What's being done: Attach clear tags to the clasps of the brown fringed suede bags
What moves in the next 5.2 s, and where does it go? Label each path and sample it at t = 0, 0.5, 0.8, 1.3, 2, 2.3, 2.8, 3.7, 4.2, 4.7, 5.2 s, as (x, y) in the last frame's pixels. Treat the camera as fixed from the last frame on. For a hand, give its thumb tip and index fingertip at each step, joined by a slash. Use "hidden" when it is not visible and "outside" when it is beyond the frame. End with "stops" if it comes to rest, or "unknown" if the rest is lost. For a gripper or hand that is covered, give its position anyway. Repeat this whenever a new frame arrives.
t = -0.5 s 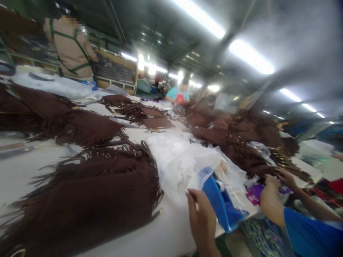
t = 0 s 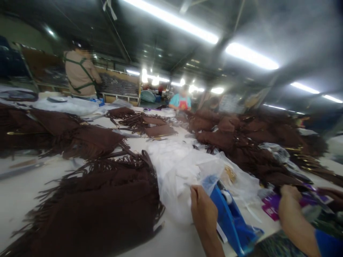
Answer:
brown fringed suede bag: (94, 218) (94, 218) (94, 218) (94, 218) (94, 218) (94, 218) (94, 218) (85, 241) (80, 242) (85, 237) (85, 237)
clear plastic sleeve: (189, 187) outside outside hidden hidden hidden hidden hidden hidden hidden hidden
right hand: (193, 189)/(191, 190) outside outside unknown

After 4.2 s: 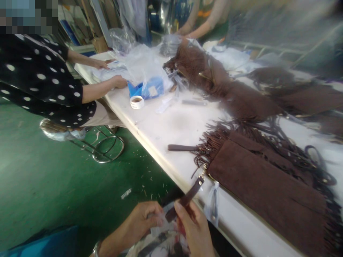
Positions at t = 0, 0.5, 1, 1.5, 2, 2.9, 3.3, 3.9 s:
brown fringed suede bag: (263, 193) (263, 192) (262, 191) (265, 194) (267, 196) (271, 200) (266, 198) (267, 196)
clear plastic sleeve: (159, 232) (158, 232) (160, 231) (166, 228) (152, 219) (179, 209) (182, 217) (184, 216)
left hand: (164, 220)/(162, 223) (164, 223)/(160, 226) (165, 224)/(161, 226) (170, 219)/(171, 221) (159, 209)/(157, 216) (183, 190)/(186, 194) (193, 204)/(192, 202) (197, 206)/(193, 213)

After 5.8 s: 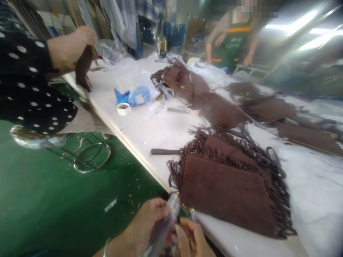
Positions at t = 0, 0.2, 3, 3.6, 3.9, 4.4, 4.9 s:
clear plastic sleeve: (163, 225) (165, 227) (158, 215) (158, 221) stops
left hand: (171, 207)/(169, 211) (173, 209)/(168, 211) (165, 206)/(159, 218) (171, 209)/(166, 218) (171, 211)/(166, 218) (174, 205)/(170, 216) (171, 209)/(168, 212)

